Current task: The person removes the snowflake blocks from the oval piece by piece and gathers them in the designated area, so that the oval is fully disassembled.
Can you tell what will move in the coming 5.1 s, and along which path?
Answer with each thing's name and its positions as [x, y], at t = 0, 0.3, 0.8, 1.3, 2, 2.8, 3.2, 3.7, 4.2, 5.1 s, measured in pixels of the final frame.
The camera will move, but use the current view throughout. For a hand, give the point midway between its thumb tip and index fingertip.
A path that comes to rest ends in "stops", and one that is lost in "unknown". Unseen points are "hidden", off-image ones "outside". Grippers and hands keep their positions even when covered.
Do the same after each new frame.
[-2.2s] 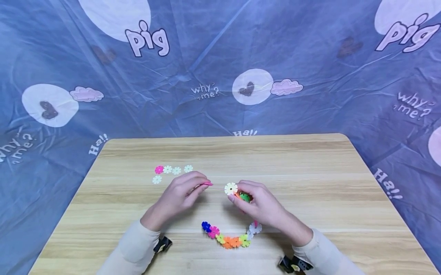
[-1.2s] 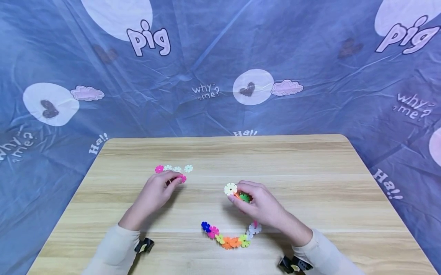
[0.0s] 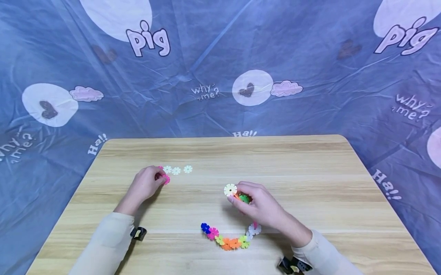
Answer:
multicolored snowflake block chain: [244, 242] [244, 242] [244, 241] [244, 241] [244, 241] [246, 241] [243, 234] [240, 230] [242, 227] [242, 227]
white snowflake block: [230, 190] [231, 190] [230, 189] [230, 190] [229, 191] [228, 192] [224, 189] [221, 188] stops
orange snowflake block: [236, 196] [237, 196] [237, 196] [237, 196] [236, 197] [235, 198] [231, 194] stops
left hand: [168, 180] [168, 179] [170, 176] [185, 180] [214, 192] [230, 196] stops

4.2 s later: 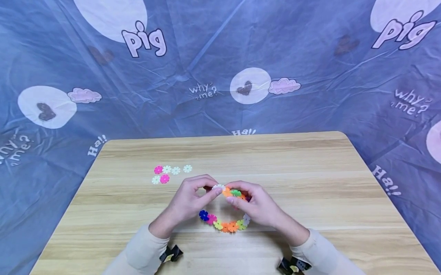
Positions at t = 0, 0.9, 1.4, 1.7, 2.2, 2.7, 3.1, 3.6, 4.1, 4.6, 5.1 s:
white snowflake block: [218, 188] [218, 188] [217, 187] [214, 186] [199, 179] [187, 177] [182, 180] [177, 182] [175, 180] stops
left hand: [226, 193] [226, 193] [223, 192] [217, 187] [202, 181] [189, 177] [183, 180] [178, 183] [175, 181] [177, 180] [195, 183]

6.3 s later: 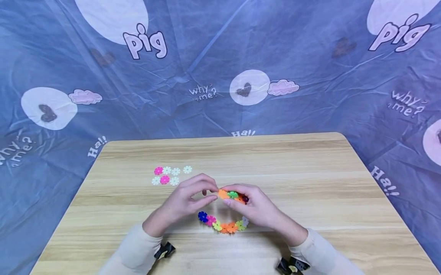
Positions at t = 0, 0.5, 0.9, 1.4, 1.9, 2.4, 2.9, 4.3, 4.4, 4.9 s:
multicolored snowflake block chain: [240, 226] [240, 226] [245, 224] [246, 224] stops
orange snowflake block: [223, 194] [222, 194] [219, 192] [218, 193] [218, 195] [218, 194] [215, 192] [209, 186] [207, 185] [195, 179]
left hand: [221, 198] [221, 197] [220, 195] [223, 195] [222, 195] [224, 196] [224, 196] [214, 189] [212, 188] [202, 183]

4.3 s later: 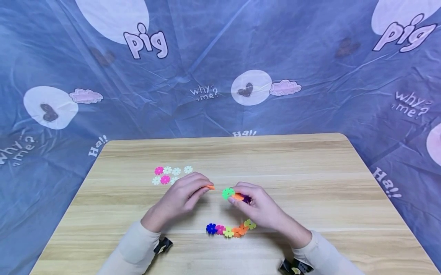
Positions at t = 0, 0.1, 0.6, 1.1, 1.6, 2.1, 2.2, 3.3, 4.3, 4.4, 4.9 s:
orange snowflake block: [209, 187] [208, 186] [196, 180] [190, 178] [187, 180] [187, 179] [187, 179] hidden [187, 180] stops
left hand: [215, 190] [213, 189] [202, 183] [194, 183] [190, 181] [189, 180] [189, 179] [203, 184] [226, 199] [226, 199] [222, 196]

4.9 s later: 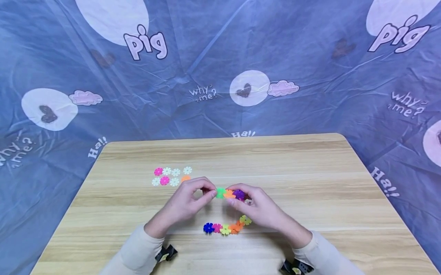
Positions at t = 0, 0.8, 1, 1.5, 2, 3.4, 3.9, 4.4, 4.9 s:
green snowflake block: [220, 192] [219, 191] [218, 190] [217, 191] [208, 181] [199, 173] [197, 171] stops
left hand: [221, 196] [225, 198] [225, 197] [223, 196] [213, 184] [203, 172] stops

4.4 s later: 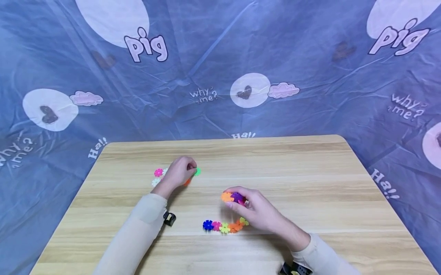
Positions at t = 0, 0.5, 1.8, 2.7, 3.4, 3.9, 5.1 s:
orange snowflake block: [227, 197] [226, 197] [225, 197] [222, 193] [220, 196] [218, 198] [207, 185]
left hand: [200, 171] [202, 173] [226, 202] [223, 197] [225, 198] [225, 199] [211, 188]

